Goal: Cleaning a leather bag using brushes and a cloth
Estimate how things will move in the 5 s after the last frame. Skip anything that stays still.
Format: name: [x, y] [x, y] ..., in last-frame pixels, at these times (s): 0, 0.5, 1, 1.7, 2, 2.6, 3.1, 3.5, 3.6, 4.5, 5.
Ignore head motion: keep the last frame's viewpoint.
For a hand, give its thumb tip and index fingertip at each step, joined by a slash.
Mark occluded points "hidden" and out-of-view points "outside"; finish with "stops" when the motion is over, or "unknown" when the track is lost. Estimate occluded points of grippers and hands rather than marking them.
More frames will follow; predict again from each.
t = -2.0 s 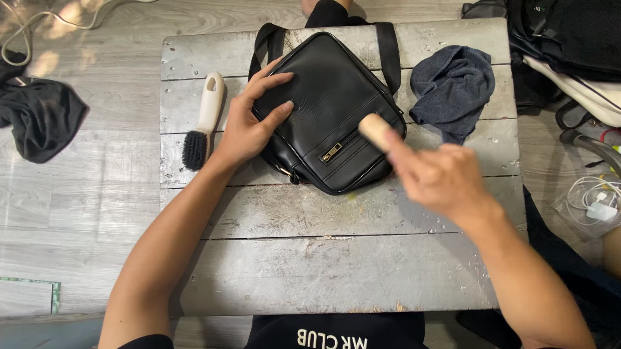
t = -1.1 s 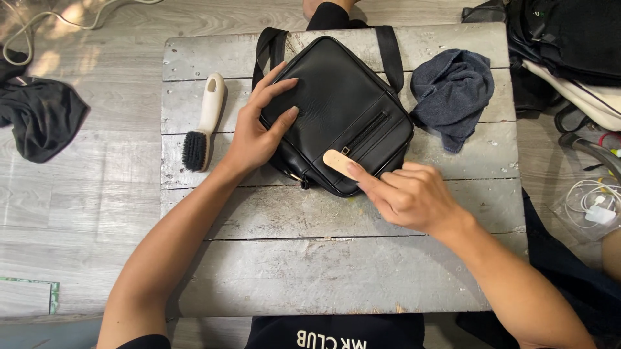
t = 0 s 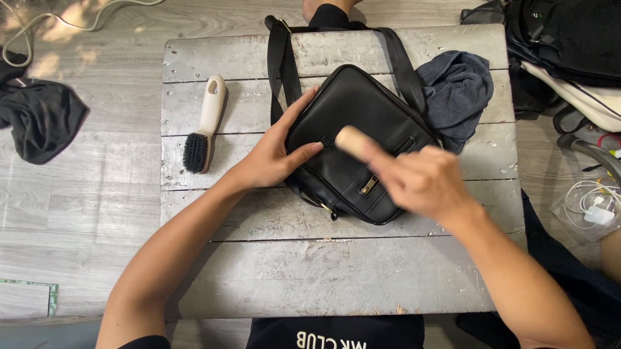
small wooden brush: [370, 153] [391, 106] [369, 99] [377, 99] [350, 159] [383, 137] [354, 177] [373, 156] [361, 179] [379, 159] [346, 203]
left hand: [321, 147]/[315, 89] [319, 168]/[322, 92] [295, 170]/[319, 90] [299, 148]/[324, 91] [306, 128]/[322, 89] [318, 134]/[323, 91] [317, 134]/[323, 92] [317, 134]/[322, 93] [317, 134]/[323, 93] [315, 132]/[334, 114] [343, 194]/[357, 174]
right hand: [377, 157]/[361, 137] [396, 120]/[387, 95] [375, 113]/[362, 80] [384, 116]/[369, 89] [358, 160]/[334, 141] [389, 144]/[370, 112] [368, 185]/[346, 169] [383, 171]/[362, 150] [377, 183]/[353, 169] [391, 165]/[368, 143] [359, 205]/[339, 193]

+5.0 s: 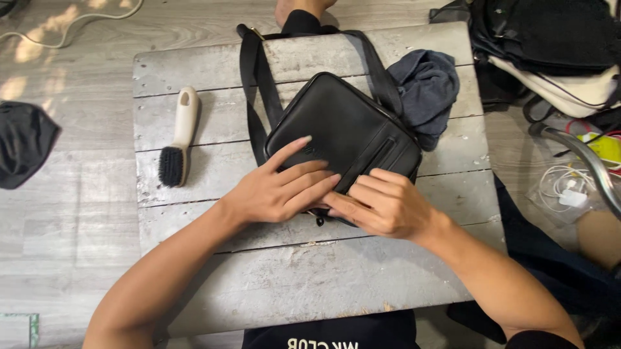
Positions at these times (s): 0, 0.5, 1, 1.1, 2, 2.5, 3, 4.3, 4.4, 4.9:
small wooden brush: [328, 205] [344, 259] [323, 264] stops
dark blue-grey cloth: [425, 92] [428, 82] [460, 90] [393, 121] [334, 106] [341, 166] [395, 170] [403, 160] [392, 152] [331, 165]
left hand: [324, 196]/[337, 175] [341, 252]/[337, 247] [341, 250]/[351, 219] [297, 145]/[295, 115] [284, 124]/[299, 96] [288, 128]/[311, 109] [295, 134]/[311, 115] [295, 136]/[303, 100] [295, 136]/[302, 103] [293, 131]/[301, 96]
right hand: [341, 206]/[321, 195] [430, 90]/[438, 62] [484, 98]/[487, 87] [411, 126]/[418, 111] [346, 117]/[325, 90] [357, 182]/[326, 165] [408, 169]/[385, 161] [424, 166]/[393, 141] [406, 157]/[380, 140] [356, 160]/[323, 141]

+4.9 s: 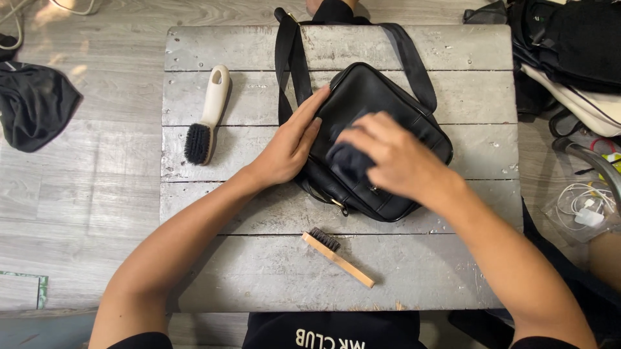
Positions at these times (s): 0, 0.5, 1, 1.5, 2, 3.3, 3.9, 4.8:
black leather shoulder bag: [374, 142] [374, 141] [373, 142] [374, 143] [375, 143] [347, 106] [335, 88] [334, 88]
small wooden brush: [338, 258] [338, 258] [338, 258] [338, 258] [338, 258] [339, 245] [396, 172] [398, 145]
dark blue-grey cloth: [351, 160] [354, 171] [350, 155] [345, 143] [447, 122] [469, 121] stops
left hand: [317, 122]/[329, 88] [318, 122]/[328, 87] [317, 123]/[329, 89] [318, 125]/[330, 89] [337, 155]/[353, 129] [343, 182]/[339, 166] [352, 158]/[336, 145] [348, 165]/[329, 147]
right hand: [375, 158]/[344, 136] [373, 182]/[339, 177] [374, 173]/[334, 169] [361, 163]/[326, 164] [429, 123]/[444, 102] [350, 250]/[352, 247] [385, 175]/[398, 191] [391, 155]/[400, 167]

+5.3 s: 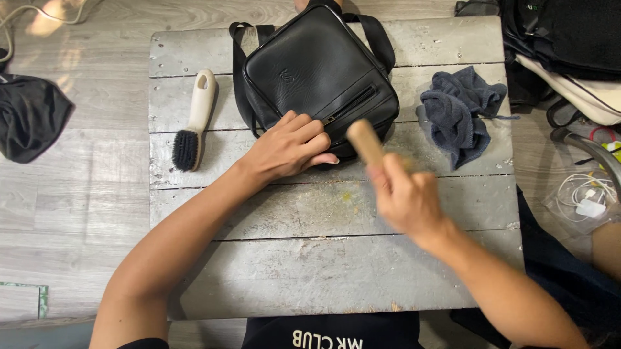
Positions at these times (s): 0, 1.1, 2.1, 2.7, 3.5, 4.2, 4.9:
small wooden brush: [374, 155] [357, 170] [402, 126] [377, 145] [400, 128] [425, 126] [396, 143]
left hand: [339, 160]/[320, 144] [337, 167]/[323, 143] [337, 162]/[321, 146] [331, 153]/[318, 141] [328, 154]/[315, 142] [390, 120]/[362, 118] [350, 129]/[336, 148]
right hand: [368, 166]/[379, 178] [354, 178]/[369, 186] [396, 135]/[405, 149] [370, 157]/[388, 160] [393, 134]/[400, 142] [418, 137]/[414, 145] [386, 150]/[404, 161]

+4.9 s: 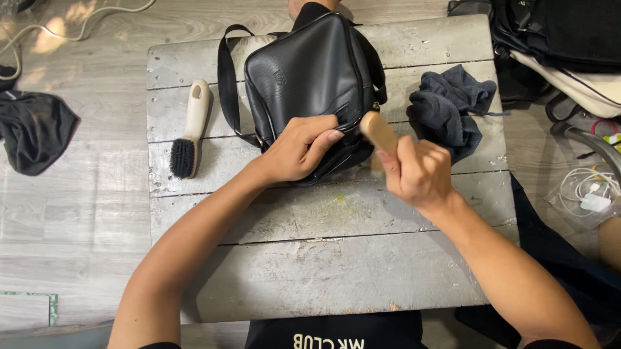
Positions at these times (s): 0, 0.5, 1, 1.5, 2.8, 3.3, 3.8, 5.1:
black leather shoulder bag: [310, 97] [315, 103] [313, 104] [312, 105] [309, 100] [311, 100] [311, 100] [329, 94]
small wooden brush: [387, 142] [378, 161] [374, 162] [378, 139] [362, 161] [357, 168] [347, 181] [363, 161]
left hand: [337, 130]/[325, 149] [326, 135]/[318, 155] [311, 130]/[324, 146] [315, 133]/[332, 145] [334, 123]/[327, 144] [339, 117]/[325, 142] [340, 117]/[326, 141] [311, 166]/[308, 162]
right hand: [377, 149]/[398, 159] [380, 160]/[399, 165] [367, 167]/[377, 169] [376, 151]/[366, 124] [360, 173]/[380, 177] [363, 177]/[378, 178] [356, 184]/[368, 189] [345, 163]/[378, 170]

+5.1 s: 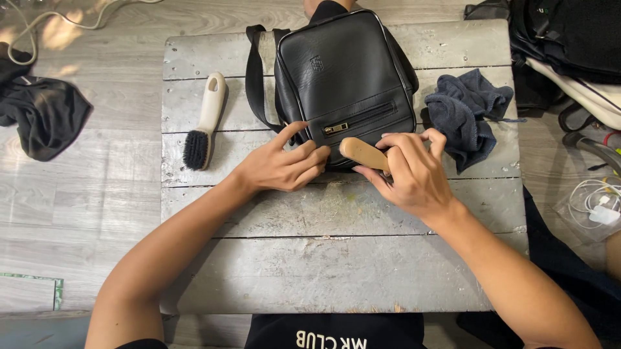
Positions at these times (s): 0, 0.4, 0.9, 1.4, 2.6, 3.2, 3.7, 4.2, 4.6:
black leather shoulder bag: [345, 89] [346, 89] [353, 102] [344, 113] [336, 91] [336, 85] [334, 89] stops
small wooden brush: [376, 159] [372, 167] [418, 190] [431, 190] [391, 158] [400, 155] [426, 132] [380, 162] [372, 163]
left hand: [323, 161]/[319, 158] [324, 156]/[332, 137] [339, 180]/[349, 121] [329, 125]/[339, 113] [309, 131]/[320, 122] [310, 129]/[317, 118] [315, 133]/[315, 122] [305, 135]/[318, 128] [303, 135]/[312, 126]
right hand: [357, 160]/[390, 169] [380, 148]/[386, 162] [375, 161]/[396, 179] [412, 181]/[438, 174] [392, 154]/[412, 165] [399, 146]/[416, 159] [410, 140]/[426, 159] [410, 143]/[405, 145] [410, 144]/[397, 149]

